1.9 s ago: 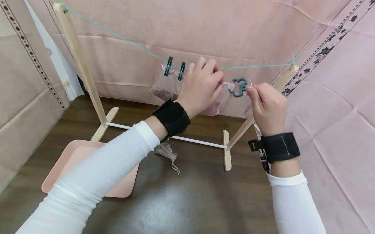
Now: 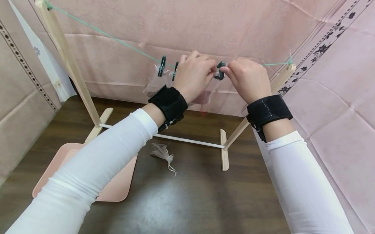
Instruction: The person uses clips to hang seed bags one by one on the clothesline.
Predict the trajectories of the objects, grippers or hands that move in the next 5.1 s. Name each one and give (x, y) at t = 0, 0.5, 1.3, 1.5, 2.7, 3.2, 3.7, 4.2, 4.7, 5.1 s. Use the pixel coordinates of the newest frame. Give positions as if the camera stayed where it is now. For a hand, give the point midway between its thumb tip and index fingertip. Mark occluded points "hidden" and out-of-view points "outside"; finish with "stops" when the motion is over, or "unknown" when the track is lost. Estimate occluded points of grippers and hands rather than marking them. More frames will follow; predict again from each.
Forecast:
dark green clip: (220, 70) (219, 75) (217, 77) (217, 77) (213, 76) stops
left hand: (214, 73) (213, 76) (210, 78) (209, 78) (196, 86) (182, 103) (163, 113) (139, 127) (129, 142) unknown
right hand: (227, 72) (225, 77) (220, 84) (220, 84) (216, 95) (215, 115) (214, 137) (203, 153) (195, 164) (198, 169)

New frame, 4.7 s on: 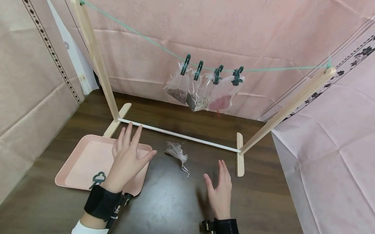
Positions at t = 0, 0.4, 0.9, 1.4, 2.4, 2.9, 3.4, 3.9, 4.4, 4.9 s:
dark green clip: (98, 179) (98, 179) (98, 179) (99, 177) (102, 173) (100, 171) (118, 164) (147, 152) (169, 157) (183, 168)
right hand: (212, 167) (214, 172) (214, 172) (214, 172) (211, 171) (213, 173) (214, 172) (212, 169) (201, 166) (194, 165)

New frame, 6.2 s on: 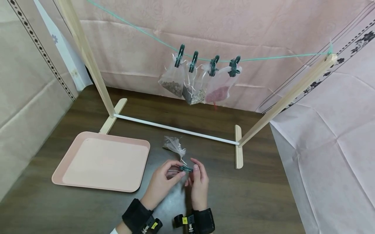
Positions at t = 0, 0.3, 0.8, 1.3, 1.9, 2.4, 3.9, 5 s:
dark green clip: (186, 169) (185, 170) (183, 170) (182, 171) (181, 172) (180, 172) (196, 170) (204, 172)
small mesh bag of brown seeds: (173, 145) (173, 145) (173, 145) (173, 145) (173, 145) (173, 145) (173, 145) (184, 149)
left hand: (182, 169) (180, 170) (178, 170) (177, 171) (176, 171) (174, 169) (179, 153) (181, 147)
right hand: (192, 162) (191, 163) (190, 162) (189, 163) (187, 166) (184, 171) (201, 171) (208, 173)

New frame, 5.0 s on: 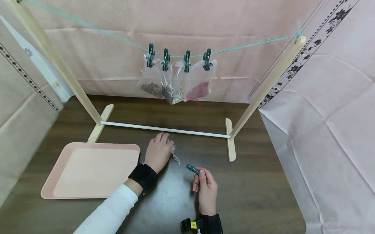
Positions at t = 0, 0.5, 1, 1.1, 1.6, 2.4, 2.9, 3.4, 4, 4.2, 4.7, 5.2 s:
dark green clip: (193, 169) (192, 169) (190, 169) (190, 169) (207, 159) (216, 133) (199, 115) (177, 88) (151, 61) (144, 56) (133, 46) (129, 43)
small mesh bag of brown seeds: (173, 148) (167, 146) (164, 142) (162, 143) (151, 146) (113, 132) (108, 123) (107, 106) (114, 88) (112, 84) (118, 80) (121, 79)
left hand: (170, 146) (165, 143) (161, 139) (160, 139) (149, 134) (112, 114) (105, 104) (102, 82) (107, 57) (108, 52) (115, 46) (119, 46)
right hand: (197, 170) (196, 169) (194, 169) (194, 169) (210, 161) (221, 136) (205, 117) (185, 87) (156, 59) (151, 52) (135, 42) (131, 40)

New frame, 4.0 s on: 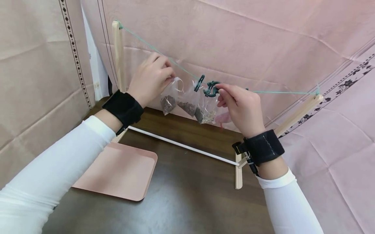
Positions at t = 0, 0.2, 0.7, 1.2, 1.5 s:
dark green clip: (212, 89) (206, 85) (197, 75) (192, 72) (189, 71)
small mesh bag of brown seeds: (169, 101) (168, 98) (172, 95) stops
left hand: (172, 78) (174, 75) (178, 71) stops
right hand: (216, 89) (212, 83) (199, 73) (194, 70) (192, 69)

